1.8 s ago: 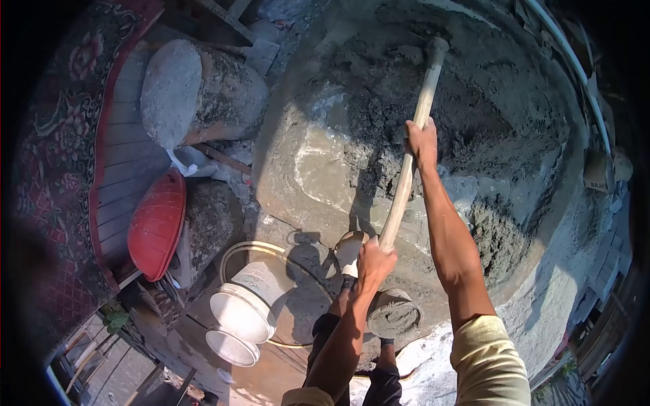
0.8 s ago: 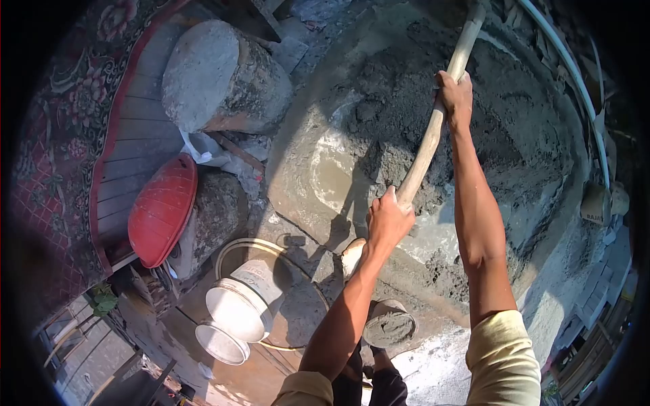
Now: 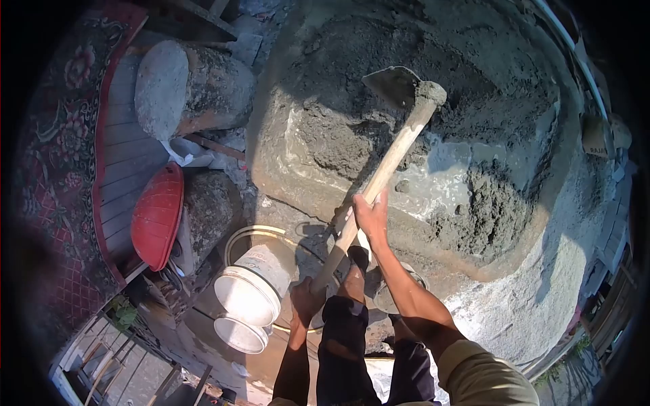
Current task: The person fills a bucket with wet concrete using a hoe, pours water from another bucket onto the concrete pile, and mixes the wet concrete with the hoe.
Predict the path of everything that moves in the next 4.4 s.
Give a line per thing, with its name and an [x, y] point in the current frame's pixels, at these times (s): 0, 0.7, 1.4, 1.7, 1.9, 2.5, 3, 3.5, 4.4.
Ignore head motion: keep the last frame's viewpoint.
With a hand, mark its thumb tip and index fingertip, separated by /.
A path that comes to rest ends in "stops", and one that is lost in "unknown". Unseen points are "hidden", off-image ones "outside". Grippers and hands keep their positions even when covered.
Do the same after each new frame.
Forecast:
hoe with a wooden handle: [384, 173] [433, 210] [384, 168] [385, 194] [430, 218] [381, 162] [468, 194] [404, 160] [387, 131]
left hand: [323, 287]/[313, 283] [319, 279]/[316, 272] [252, 194]/[258, 176] [238, 258]/[241, 242] [338, 260]/[339, 240] [253, 211]/[257, 194] [342, 243]/[340, 225] [307, 226]/[304, 211] [335, 228]/[330, 220]
right hand: [359, 194]/[368, 188] [405, 214]/[406, 219] [371, 160]/[370, 164] [362, 187]/[365, 193] [432, 205]/[428, 211] [363, 155]/[359, 160] [456, 185]/[455, 189] [392, 158]/[389, 162] [378, 133]/[390, 138]

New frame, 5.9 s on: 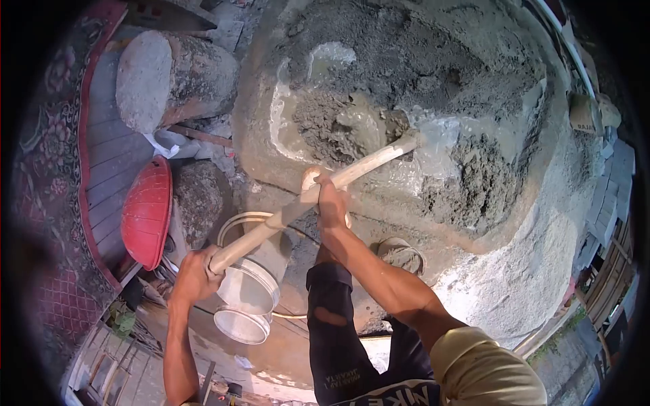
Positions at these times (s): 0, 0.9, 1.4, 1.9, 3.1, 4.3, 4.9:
hoe with a wooden handle: [345, 176] [320, 75] [375, 169] [377, 107] [430, 157] [415, 194] [365, 226]
left hand: [219, 272]/[222, 258] [348, 183]/[336, 177] [406, 271]/[399, 270] [403, 215]/[391, 209] [374, 209]/[368, 195] [362, 206]/[364, 199] [282, 330]/[278, 316]
right hand: [322, 179]/[322, 186] [315, 80]/[324, 75] [373, 192]/[380, 183] [368, 116]/[376, 111] [423, 151]/[421, 153] [424, 182]/[415, 186] [337, 243]/[337, 242]

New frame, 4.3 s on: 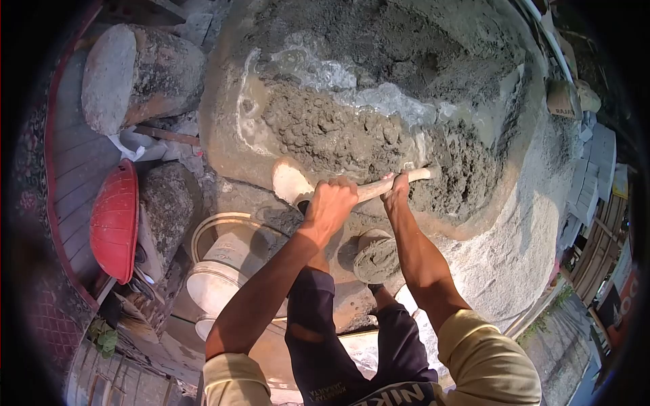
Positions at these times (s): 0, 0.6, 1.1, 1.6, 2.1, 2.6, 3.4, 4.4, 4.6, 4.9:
hoe with a wooden handle: [397, 181] [347, 218] [312, 88] [397, 173] [288, 113] [392, 193] [330, 121] [474, 113] [475, 72] [430, 76]
left hand: [341, 197]/[343, 189] [266, 339]/[260, 325] [378, 209]/[363, 206] [453, 279]/[447, 279] [358, 196]/[354, 194] [439, 293]/[433, 293] [384, 219]/[377, 221] [431, 239]/[420, 231] [426, 198]/[415, 188] [392, 195]/[381, 188]
right hand: [404, 169]/[395, 173] [317, 239]/[317, 238] [307, 108]/[310, 105] [400, 220]/[404, 210] [293, 129]/[302, 122] [398, 233]/[400, 217] [330, 146]/[334, 142] [467, 134]/[459, 147] [462, 76]/[458, 93] [415, 82]/[416, 95]

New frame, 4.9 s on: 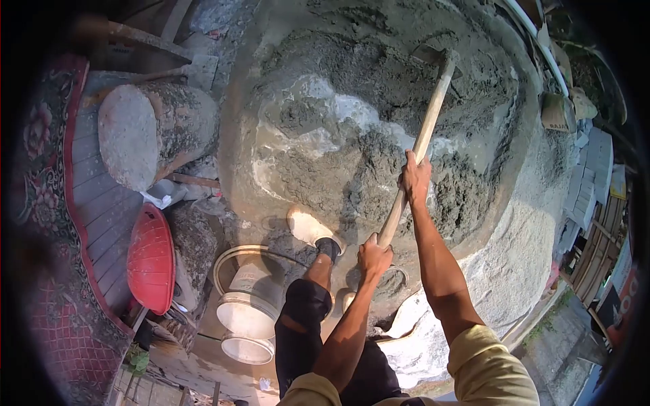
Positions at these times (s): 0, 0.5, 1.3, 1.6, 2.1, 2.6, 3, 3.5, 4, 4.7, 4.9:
hoe with a wooden handle: [422, 142] [363, 196] [450, 159] [405, 177] [343, 230] [427, 214] [339, 218] [452, 195] [403, 169] [399, 220] [402, 164]
left hand: [388, 246]/[380, 239] [362, 279]/[360, 277] [389, 226]/[383, 214] [355, 241]/[347, 230] [311, 311]/[306, 309] [378, 263]/[373, 249] [254, 259]/[255, 247] [322, 244]/[324, 231] [346, 227]/[343, 216] [332, 313]/[329, 303] [351, 240]/[345, 234]
right hand: [409, 152]/[410, 160] [354, 211]/[366, 211] [442, 156]/[436, 159] [399, 172]/[392, 179] [324, 252]/[331, 249] [417, 210]/[415, 213] [339, 205]/[338, 206] [433, 184]/[437, 185] [396, 163]/[395, 167] [367, 249]/[368, 249] [389, 166]/[389, 172]

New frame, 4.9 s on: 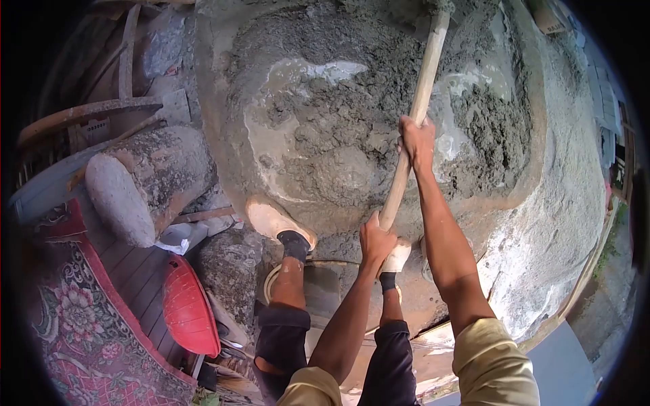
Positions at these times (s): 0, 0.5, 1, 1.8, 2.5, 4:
hoe with a wooden handle: [417, 112] [377, 219] [436, 160] [339, 243] [435, 194] [334, 177]
left hand: [391, 224]/[382, 219] [373, 334]/[367, 331] [379, 235]/[374, 219] [298, 368]/[291, 353] [381, 253]/[378, 231] [383, 281]/[376, 277]
right hand: [403, 119]/[406, 127] [364, 260]/[368, 255] [428, 154]/[427, 157] [322, 249]/[321, 255] [436, 181]/[436, 181] [336, 191]/[342, 195]

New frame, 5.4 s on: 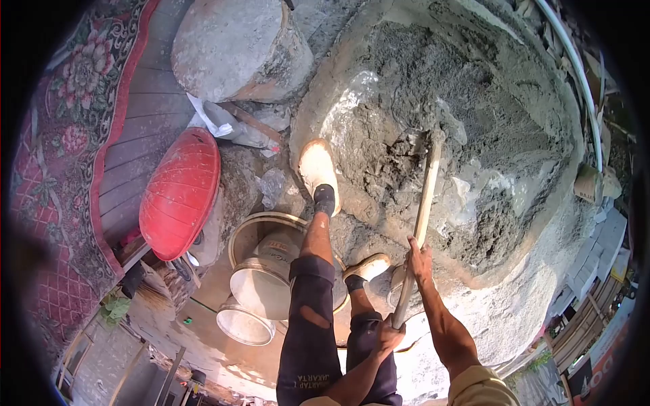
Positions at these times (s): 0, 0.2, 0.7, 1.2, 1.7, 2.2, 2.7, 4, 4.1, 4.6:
hoe with a wooden handle: [422, 218] [432, 166] [387, 125] [407, 212] [456, 78] [416, 197] [483, 164] [420, 192] [417, 209] [455, 124]
left hand: [404, 322]/[398, 318] [405, 272]/[399, 267] [381, 226]/[376, 228] [407, 327]/[404, 323] [421, 176]/[415, 171] [381, 298]/[372, 289] [425, 249]/[417, 233] [369, 274]/[363, 263] [366, 300]/[360, 291] [403, 233]/[395, 224]
right hand: [410, 234]/[411, 243] [420, 177]/[419, 180] [375, 133]/[381, 139] [397, 247]/[405, 240] [450, 70]/[448, 85] [402, 212]/[402, 218] [473, 163]/[470, 169] [412, 193]/[412, 200] [400, 223]/[405, 227] [442, 133]/[441, 143]

